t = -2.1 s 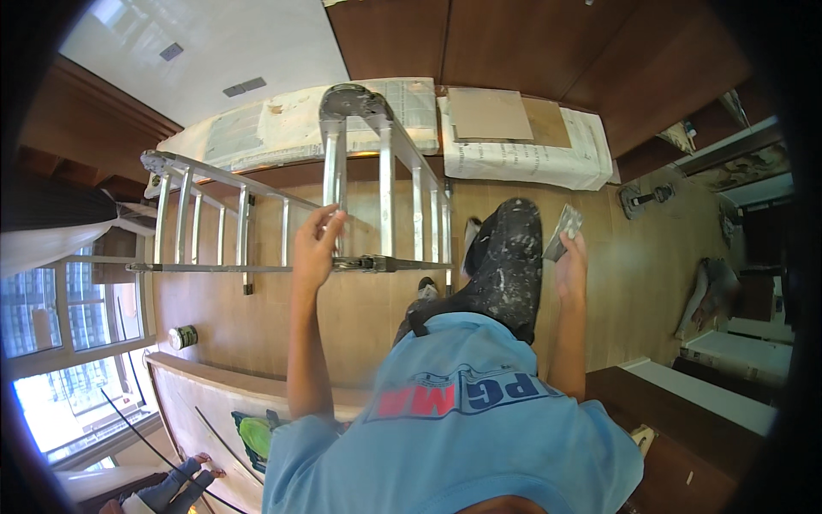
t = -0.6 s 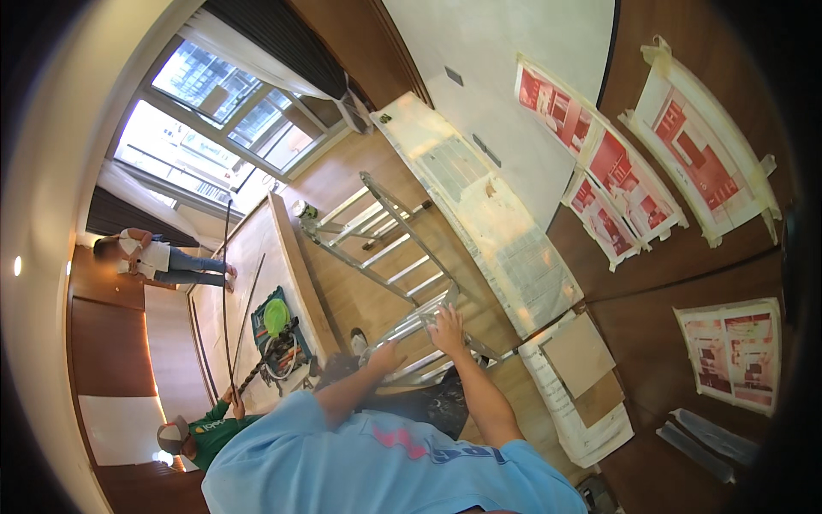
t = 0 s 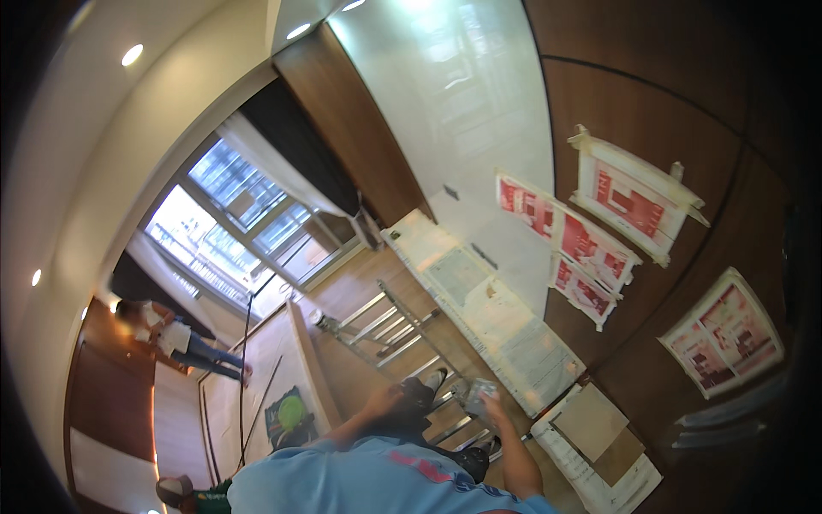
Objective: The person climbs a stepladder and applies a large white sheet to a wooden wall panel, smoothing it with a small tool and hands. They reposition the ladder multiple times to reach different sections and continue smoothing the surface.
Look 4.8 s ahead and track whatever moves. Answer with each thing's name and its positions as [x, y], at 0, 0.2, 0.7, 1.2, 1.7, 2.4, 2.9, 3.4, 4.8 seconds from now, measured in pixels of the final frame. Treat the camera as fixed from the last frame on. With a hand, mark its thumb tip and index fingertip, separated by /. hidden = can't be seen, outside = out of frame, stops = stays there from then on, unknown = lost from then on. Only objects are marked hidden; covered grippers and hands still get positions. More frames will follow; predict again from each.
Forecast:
metal putty knife: [482, 397] [555, 414] [606, 413] hidden hidden outside hidden hidden outside
left hand: [404, 394]/[400, 381] [435, 368]/[432, 354] [509, 248]/[512, 228] [487, 11]/outside outside outside outside outside outside
right hand: [479, 392]/[480, 390] [555, 410]/[561, 408] [609, 410]/[618, 400] unknown

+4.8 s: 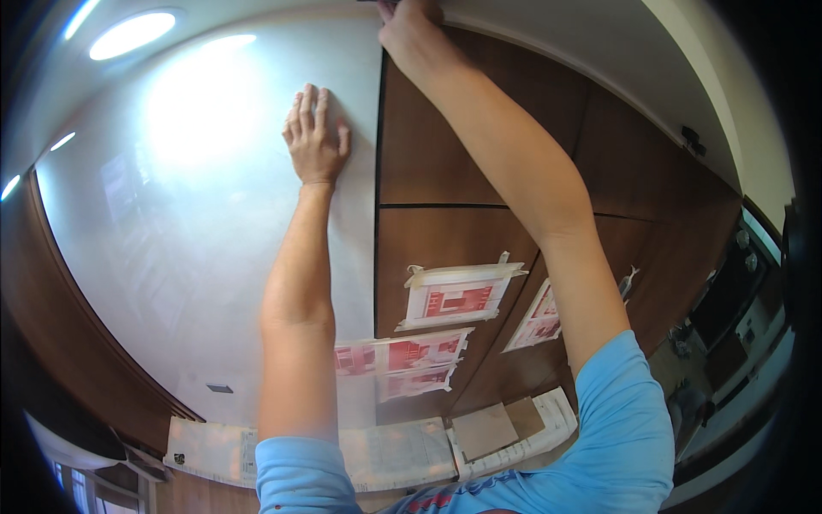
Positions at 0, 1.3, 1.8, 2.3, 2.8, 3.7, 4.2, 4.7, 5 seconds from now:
metal putty knife: [379, 3] [585, 61] outside [504, 78] [401, 238] [138, 74] [214, 46] [246, 41] [249, 42]
left hand: [339, 123]/[324, 88] [332, 124]/[320, 90] [338, 125]/[326, 90] [341, 121]/[326, 91] [373, 158]/[428, 195] [149, 59]/[156, 54] [221, 15]/[212, 19] [226, 10]/[210, 16] [228, 10]/[207, 18]
right hand: outside [603, 52]/[599, 48] outside [530, 73]/[515, 63] [415, 228]/[399, 218] [348, 138]/[336, 100] stops

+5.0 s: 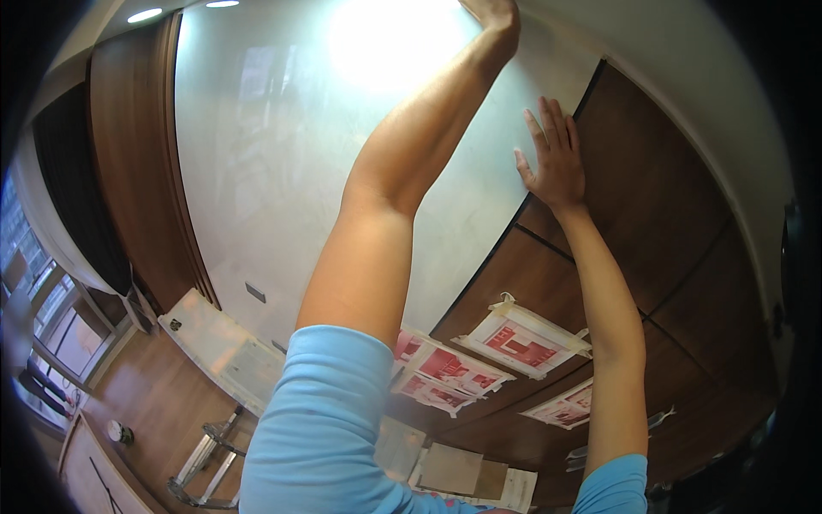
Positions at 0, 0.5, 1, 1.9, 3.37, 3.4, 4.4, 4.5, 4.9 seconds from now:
metal putty knife: [469, 6] hidden hidden hidden [670, 94] [668, 91] [621, 74] [651, 106] [417, 344]
left hand: outside outside [632, 37]/[593, 24] outside [693, 99]/[648, 72] [690, 94]/[645, 69] [635, 79]/[614, 63] [660, 129]/[650, 102] [414, 369]/[415, 348]

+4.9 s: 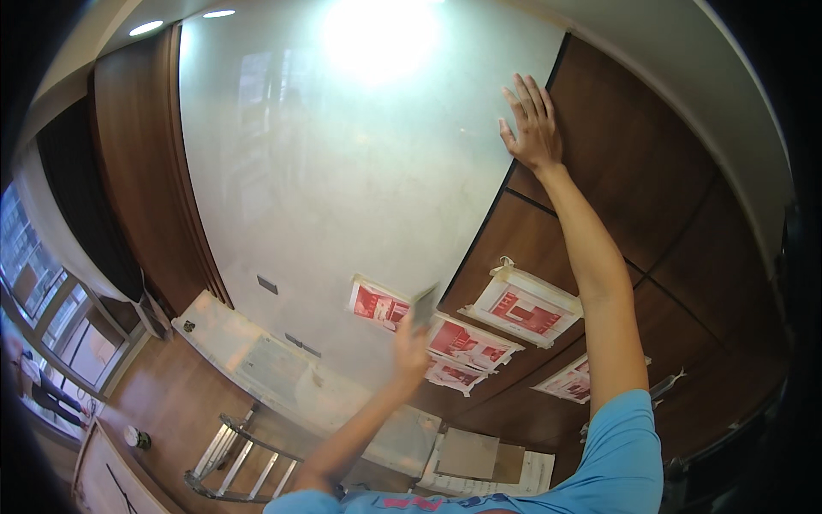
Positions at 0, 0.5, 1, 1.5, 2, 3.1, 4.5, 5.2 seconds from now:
metal putty knife: [423, 307] [376, 486] [380, 481] [387, 498] [383, 503] outside outside outside
left hand: [421, 331]/[421, 312] [367, 493]/[371, 486] [334, 487]/[325, 471] [237, 432]/[226, 422] [230, 408]/[226, 416] [238, 411]/[230, 411] [230, 402]/[229, 397] [237, 400]/[235, 407]
right hand: [501, 120]/[504, 89] [387, 485]/[379, 472] [394, 480]/[392, 483] [399, 499]/[402, 501] [394, 507]/[397, 508] outside outside outside

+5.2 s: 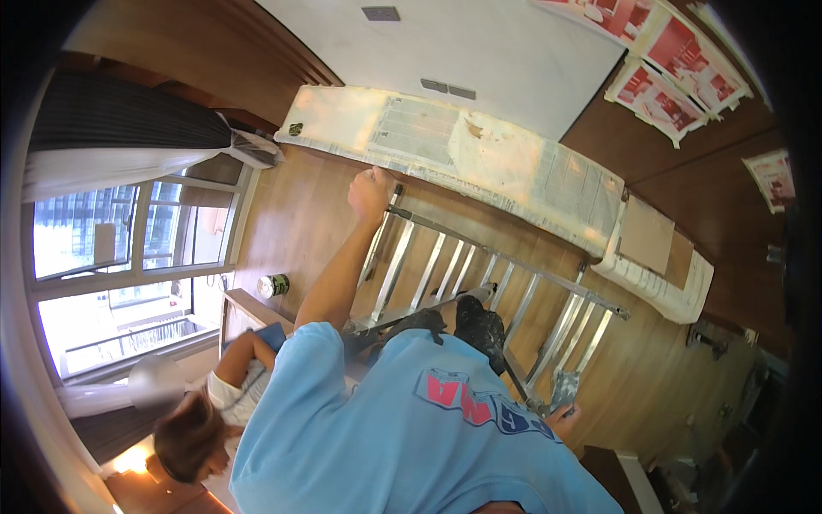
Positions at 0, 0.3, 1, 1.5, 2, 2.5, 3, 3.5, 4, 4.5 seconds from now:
aluminium folding ladder: [482, 285] [482, 285] [482, 285] [482, 285] [477, 287] [475, 284] [472, 280] [478, 273] [449, 267] [420, 259]
metal putty knife: [564, 391] [564, 390] [558, 391] [564, 390] [595, 392] [606, 391] [620, 401] [628, 383] [591, 383] [535, 387]
left hand: [378, 167]/[376, 180] [374, 174]/[369, 177] [357, 163]/[356, 172] [366, 160]/[368, 178] [366, 208]/[369, 190] [366, 246]/[373, 246] [367, 256]/[371, 259] [373, 250]/[380, 253] [335, 233]/[342, 240] [300, 220]/[308, 227]
right hand: [571, 404]/[573, 403] [568, 404]/[571, 404] [557, 402]/[563, 403] [564, 404]/[568, 405] [591, 405]/[594, 406] [601, 407]/[606, 405] [610, 415]/[615, 411] [616, 404]/[621, 398] [582, 402]/[585, 396] [522, 404]/[526, 395]

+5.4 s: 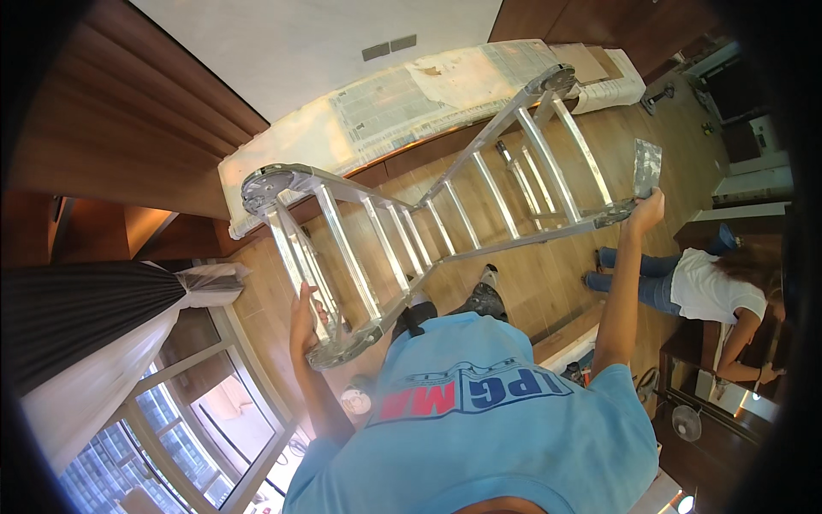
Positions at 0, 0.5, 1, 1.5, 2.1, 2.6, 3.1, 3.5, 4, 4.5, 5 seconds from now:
aluminium folding ladder: [430, 234] [431, 236] [424, 211] stops
metal putty knife: [647, 168] [643, 166] [613, 165] [597, 201] [643, 171] [575, 101] outside outside hidden hidden hidden
left hand: [304, 283]/[318, 289] [311, 274]/[299, 255] [368, 319]/[345, 295] [363, 360]/[353, 351] [366, 338]/[362, 345] [313, 295]/[307, 295] outside outside unknown
right hand: [655, 188]/[647, 185] [654, 183]/[648, 182] [631, 172]/[634, 175] [616, 205]/[616, 204] [645, 175]/[643, 170] [591, 93]/[593, 99] outside outside unknown

